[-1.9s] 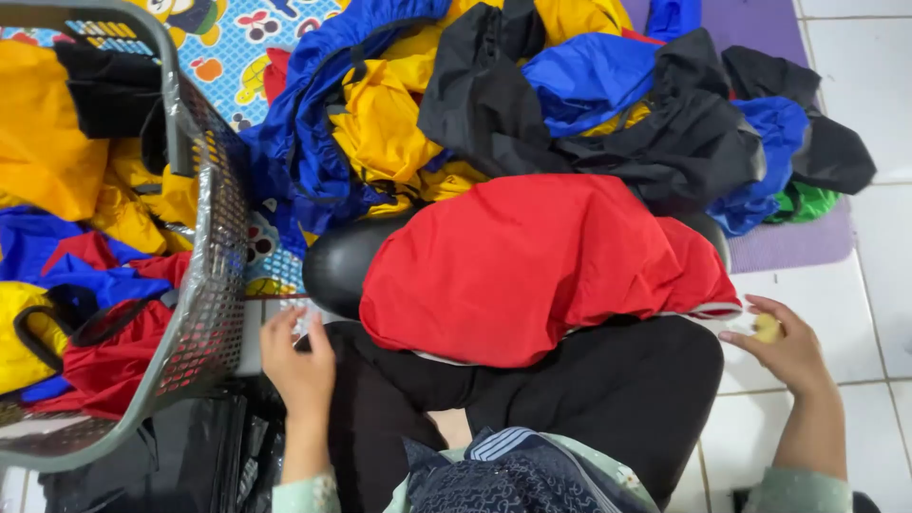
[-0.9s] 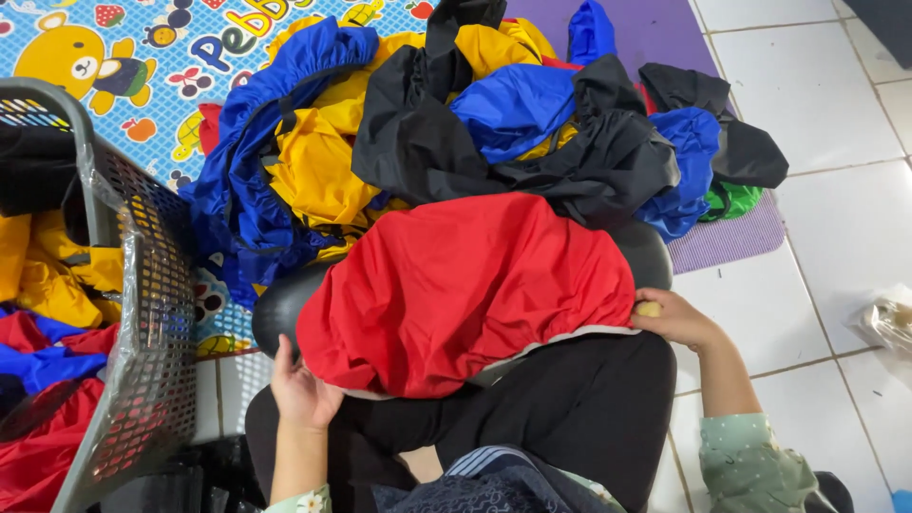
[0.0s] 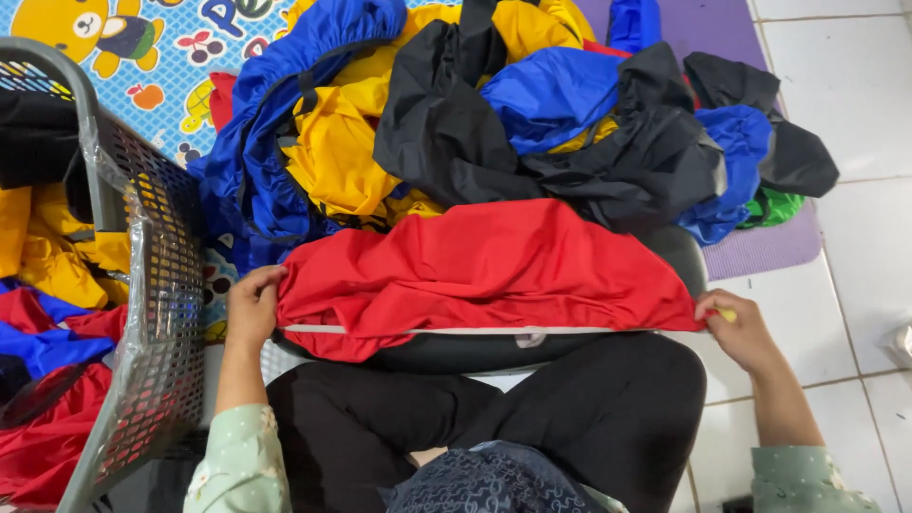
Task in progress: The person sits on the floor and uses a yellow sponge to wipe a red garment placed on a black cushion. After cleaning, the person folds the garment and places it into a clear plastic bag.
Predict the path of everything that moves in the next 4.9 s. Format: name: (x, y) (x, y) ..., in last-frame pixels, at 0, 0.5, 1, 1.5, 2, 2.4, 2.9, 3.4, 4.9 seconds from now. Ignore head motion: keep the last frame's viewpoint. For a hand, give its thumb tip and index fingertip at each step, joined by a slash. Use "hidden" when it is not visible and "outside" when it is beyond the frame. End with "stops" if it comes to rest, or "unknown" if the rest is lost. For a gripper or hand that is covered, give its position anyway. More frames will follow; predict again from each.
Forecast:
red fabric cover: (484, 274) (495, 254) (489, 259) (484, 268) (485, 273) (498, 269) (488, 289) (491, 298) (490, 267)
yellow sponge: (727, 313) (724, 305) (722, 298) (719, 291) (700, 317) (685, 336) hidden hidden hidden
left hand: (270, 284)/(286, 272) (273, 282)/(284, 274) (272, 347)/(270, 305) (283, 366)/(272, 334) (245, 318)/(236, 309) (455, 344)/(456, 324) (450, 382)/(451, 385) (462, 378)/(454, 381) (464, 200)/(435, 208)
right hand: (714, 323)/(698, 321) (732, 274)/(720, 255) (712, 237)/(698, 241) (703, 287)/(696, 272) (665, 328)/(662, 322) (679, 349)/(682, 345) (665, 333)/(674, 337) (666, 309)/(671, 298) (622, 221)/(635, 224)

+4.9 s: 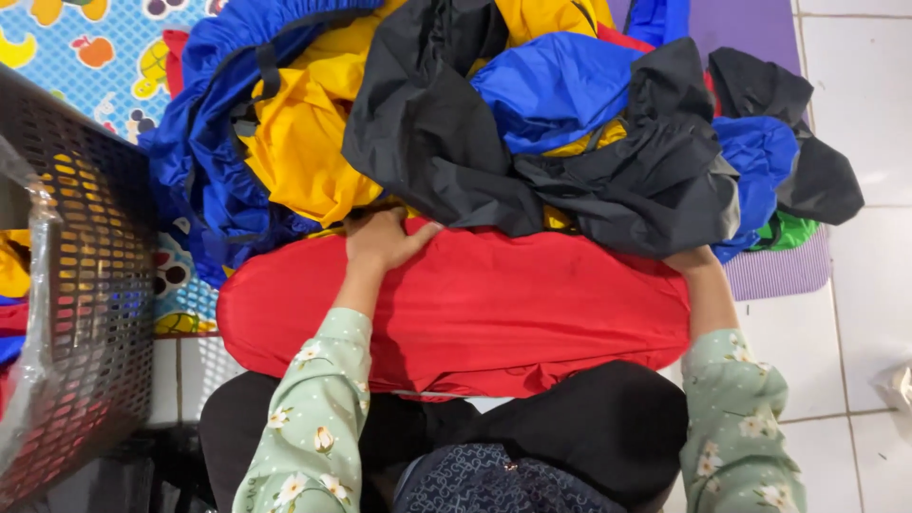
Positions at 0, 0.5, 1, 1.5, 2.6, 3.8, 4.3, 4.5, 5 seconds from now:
red fabric cover: (456, 311) (463, 307) (491, 290) (491, 290) (488, 332) (494, 319) (498, 316) (487, 319) (459, 327)
yellow sponge: hidden hidden (654, 224) hidden (614, 275) (589, 295) (562, 272) (697, 265) (626, 234)
black fabric cover: (428, 121) (451, 79) (456, 39) (455, 133) stops
black fabric cover: (656, 168) (655, 170) (704, 96) (695, 157) stops
left hand: (438, 221)/(409, 222) (555, 229)/(583, 145) (636, 43)/outside (547, 290)/(546, 240) (523, 251)/(525, 244) (558, 234)/(548, 231) (543, 224)/(517, 204) (528, 248)/(519, 221) (458, 339)/(448, 294)
right hand: (615, 248)/(628, 251) (638, 242)/(643, 247) (642, 210)/(646, 204) (700, 233)/(721, 212) (617, 277)/(632, 267) (589, 295)/(596, 279) (559, 269)/(564, 260) (699, 261)/(718, 264) (625, 239)/(642, 222)

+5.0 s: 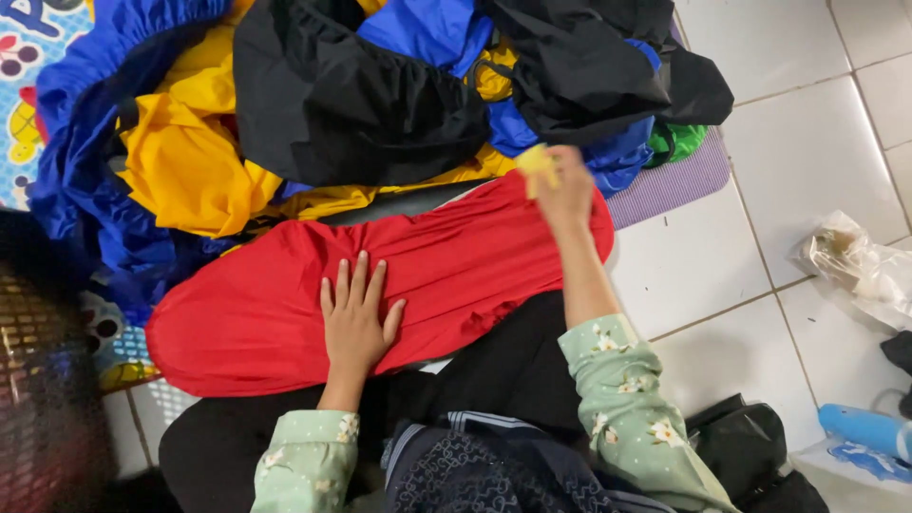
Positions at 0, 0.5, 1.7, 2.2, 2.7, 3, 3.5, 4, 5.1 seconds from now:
red fabric cover: (388, 282) (391, 289) (371, 285) (375, 293) (384, 280) (378, 284) (361, 303) (357, 300) (361, 290)
yellow sponge: (537, 167) (456, 222) (504, 287) (496, 287) (440, 330) (559, 285) (543, 294) (478, 305) (296, 367)
left hand: (404, 302)/(383, 262) (390, 289)/(389, 264) (390, 315)/(384, 316) (369, 287)/(360, 290) (356, 375)/(348, 355) (362, 365)/(362, 364) (367, 382)/(355, 378) (294, 370)/(276, 357) (177, 352)/(154, 350)
right hand: (539, 172)/(548, 152) (449, 228)/(449, 206) (500, 293)/(508, 267) (495, 291)/(507, 271) (441, 335)/(445, 313) (561, 285)/(580, 280) (544, 296)/(563, 295) (482, 304)/(492, 294) (305, 367)/(312, 354)

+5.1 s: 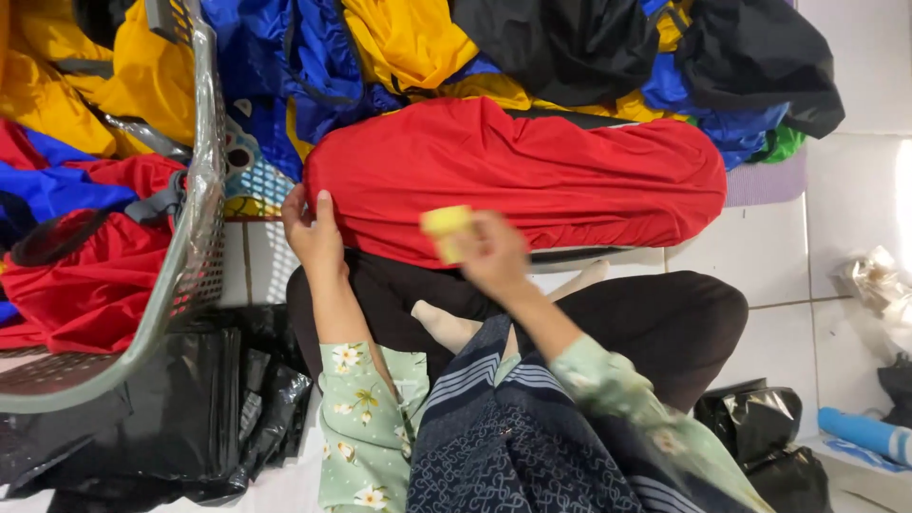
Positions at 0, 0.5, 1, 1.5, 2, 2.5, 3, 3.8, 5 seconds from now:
red fabric cover: (513, 182) (515, 191) (524, 187) (515, 189) (529, 181) (516, 189) (519, 194) (523, 191) (519, 204)
yellow sponge: (449, 231) (709, 235) (365, 219) (716, 226) (443, 201) (602, 202) (599, 196) (549, 149) (682, 160)
left hand: (327, 192)/(301, 186) (300, 169)/(317, 172) (306, 163)/(327, 173) (418, 168)/(390, 135) (393, 156)/(392, 149) (413, 154)/(409, 148) (408, 181)/(408, 182) (453, 178)/(462, 179) (581, 172)/(577, 175)
right hand: (457, 233)/(467, 223) (702, 241)/(725, 239) (364, 224)/(368, 202) (717, 228)/(735, 233) (451, 199)/(459, 192) (618, 202)/(621, 201) (592, 202)/(601, 197) (561, 153)/(565, 148) (689, 162)/(696, 166)

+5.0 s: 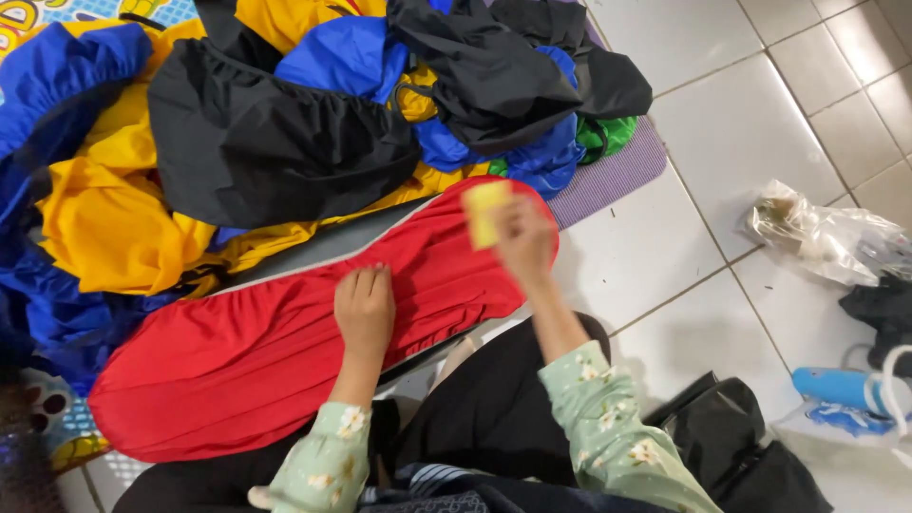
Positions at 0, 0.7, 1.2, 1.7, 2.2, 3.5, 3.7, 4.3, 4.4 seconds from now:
red fabric cover: (328, 335) (339, 317) (341, 316) (348, 323) (355, 314) (337, 325) (341, 325) (349, 322) (352, 323)
yellow sponge: (487, 212) (423, 221) (563, 173) (478, 196) (386, 281) (387, 271) (554, 173) (337, 289) (293, 319)
left hand: (385, 270)/(385, 274) (383, 294)/(382, 288) (384, 295)/(381, 289) (380, 295)/(379, 291) (378, 297)/(378, 294) (380, 296)/(379, 294) (382, 295)/(380, 292) (304, 345)/(281, 328) (291, 340)/(281, 338)
right hand: (494, 212)/(504, 212) (420, 235)/(433, 212) (563, 179)/(578, 175) (484, 206)/(491, 184) (391, 288)/(379, 254) (397, 273)/(395, 248) (551, 183)/(566, 168) (337, 295)/(346, 256) (297, 325)/(295, 287)

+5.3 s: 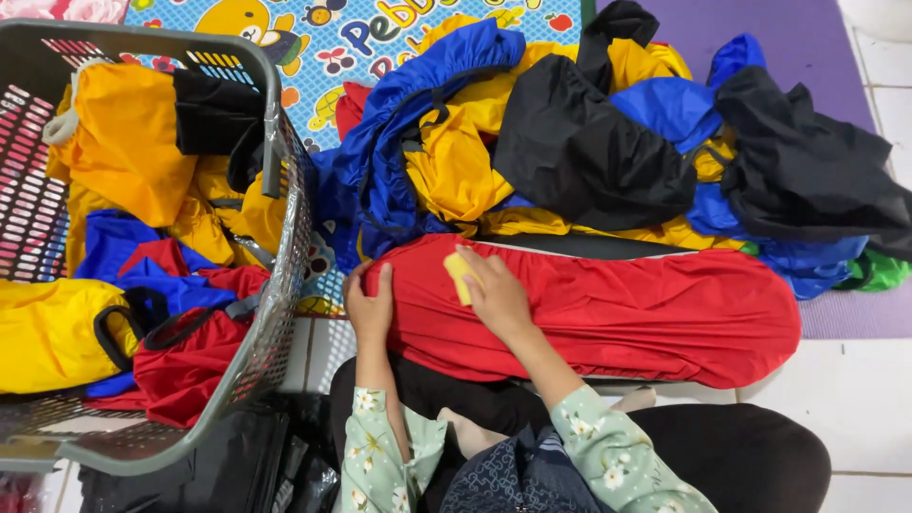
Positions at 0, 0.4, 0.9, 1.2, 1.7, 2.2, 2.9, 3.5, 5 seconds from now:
yellow sponge: (460, 276) (762, 314) (441, 263) (450, 275) (716, 307) (446, 306) (625, 304) (539, 288) (443, 305)
left hand: (388, 267)/(369, 263) (373, 262)/(373, 266) (384, 247)/(381, 270) (385, 247)/(379, 270) (374, 257)/(386, 273) (378, 254)/(378, 272) (377, 255)/(381, 273) (392, 261)/(377, 258) (389, 257)/(375, 261)
right hand: (465, 277)/(460, 248) (769, 321)/(792, 303) (427, 262)/(443, 231) (436, 277)/(450, 251) (713, 300)/(737, 295) (438, 306)/(443, 283) (625, 301)/(637, 295) (534, 285)/(552, 263) (435, 307)/(438, 279)

